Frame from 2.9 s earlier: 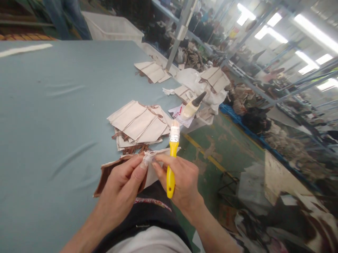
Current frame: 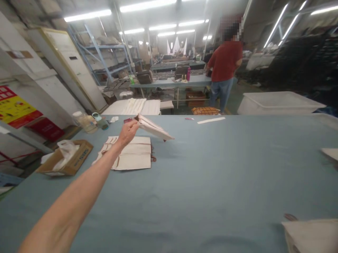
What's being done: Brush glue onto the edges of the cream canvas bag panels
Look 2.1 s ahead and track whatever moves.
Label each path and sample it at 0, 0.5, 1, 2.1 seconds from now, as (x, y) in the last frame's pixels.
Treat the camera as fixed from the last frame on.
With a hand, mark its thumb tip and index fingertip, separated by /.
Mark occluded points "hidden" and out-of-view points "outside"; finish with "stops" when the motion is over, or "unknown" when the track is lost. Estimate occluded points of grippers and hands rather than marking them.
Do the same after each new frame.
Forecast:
cream canvas bag with brown trim: (153, 129) (141, 150) (141, 152) hidden
left hand: (144, 126)/(142, 125) (128, 162)/(127, 158) (135, 187)/(131, 179) unknown

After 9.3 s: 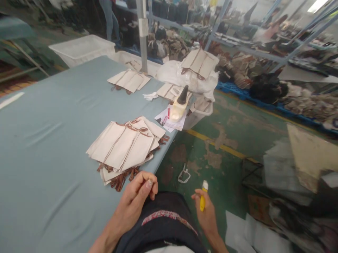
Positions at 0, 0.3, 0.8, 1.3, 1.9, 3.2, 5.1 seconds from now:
yellow-handled glue brush: (203, 196) (192, 186) (172, 154) (191, 136) (202, 134) (219, 151) (186, 116)
left hand: (151, 179)/(153, 189) (139, 176)/(145, 188) (158, 156)/(156, 176) (180, 142)/(182, 152) (190, 140)/(191, 137) (193, 150)/(187, 162) unknown
right hand: (197, 193)/(195, 193) (184, 183)/(183, 186) (155, 163)/(158, 160) (184, 136)/(184, 141) (200, 127)/(193, 139) (210, 151)/(208, 151) (182, 116)/(181, 117)

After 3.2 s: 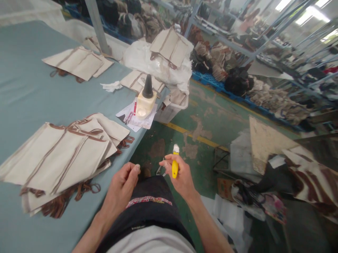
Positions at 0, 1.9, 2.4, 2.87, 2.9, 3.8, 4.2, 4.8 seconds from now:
yellow-handled glue brush: (175, 161) (150, 114) (152, 113) (161, 120) (161, 120) (172, 144) (130, 142) (23, 240)
cream canvas bag with brown trim: (54, 158) (54, 158) (54, 158) (54, 158) (54, 158) (61, 165) (17, 219) (49, 248)
right hand: (164, 163)/(165, 160) (145, 114)/(146, 116) (152, 108)/(150, 113) (160, 116)/(159, 119) (161, 117)/(160, 119) (172, 139)/(169, 142) (125, 145)/(119, 147) outside

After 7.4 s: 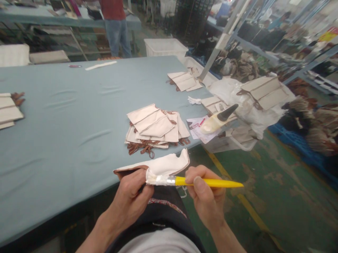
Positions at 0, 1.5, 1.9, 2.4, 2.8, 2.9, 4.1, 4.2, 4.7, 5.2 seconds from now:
yellow-handled glue brush: (194, 182) (193, 180) (186, 159) (182, 164) (198, 150) (195, 148) (188, 146) (199, 138) (194, 122) (202, 119)
cream canvas bag with brown trim: (157, 167) (152, 161) (153, 157) (153, 155) (161, 149) (162, 150) (161, 161) (163, 157) (164, 148) (166, 154)
left hand: (149, 178)/(151, 192) (152, 173)/(156, 184) (150, 171)/(154, 182) (150, 164)/(151, 176) (156, 143)/(151, 147) (157, 142)/(152, 147) (158, 153)/(155, 162) (161, 154)/(159, 159) (152, 147)/(155, 149) (157, 160)/(161, 169)
right hand: (194, 176)/(184, 185) (181, 171)/(180, 184) (184, 150)/(178, 161) (171, 160)/(169, 168) (193, 146)/(184, 152) (192, 144)/(182, 150) (192, 139)/(179, 148) (196, 134)/(185, 137) (186, 115)/(180, 117) (198, 115)/(191, 117)

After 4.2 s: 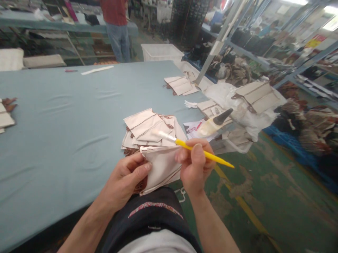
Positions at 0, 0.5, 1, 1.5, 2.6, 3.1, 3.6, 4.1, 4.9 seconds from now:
yellow-handled glue brush: (194, 149) (189, 131) (197, 129) (196, 176) (196, 171) (202, 167) (181, 162) (190, 163) (195, 160)
cream canvas bag with brown trim: (158, 167) (160, 157) (162, 162) (156, 166) (152, 176) (157, 181) (156, 181) (160, 178) (166, 179)
left hand: (157, 165)/(154, 169) (147, 157)/(152, 158) (153, 170)/(157, 179) (150, 176)/(152, 186) (146, 187)/(151, 198) (144, 184)/(149, 194) (150, 180)/(150, 192) (152, 166)/(151, 172) (165, 173)/(159, 172)
right hand: (191, 145)/(181, 147) (181, 125)/(175, 126) (192, 124)/(186, 126) (184, 170)/(181, 179) (187, 164)/(185, 176) (194, 158)/(190, 172) (177, 151)/(174, 163) (185, 162)/(178, 167) (189, 160)/(184, 161)

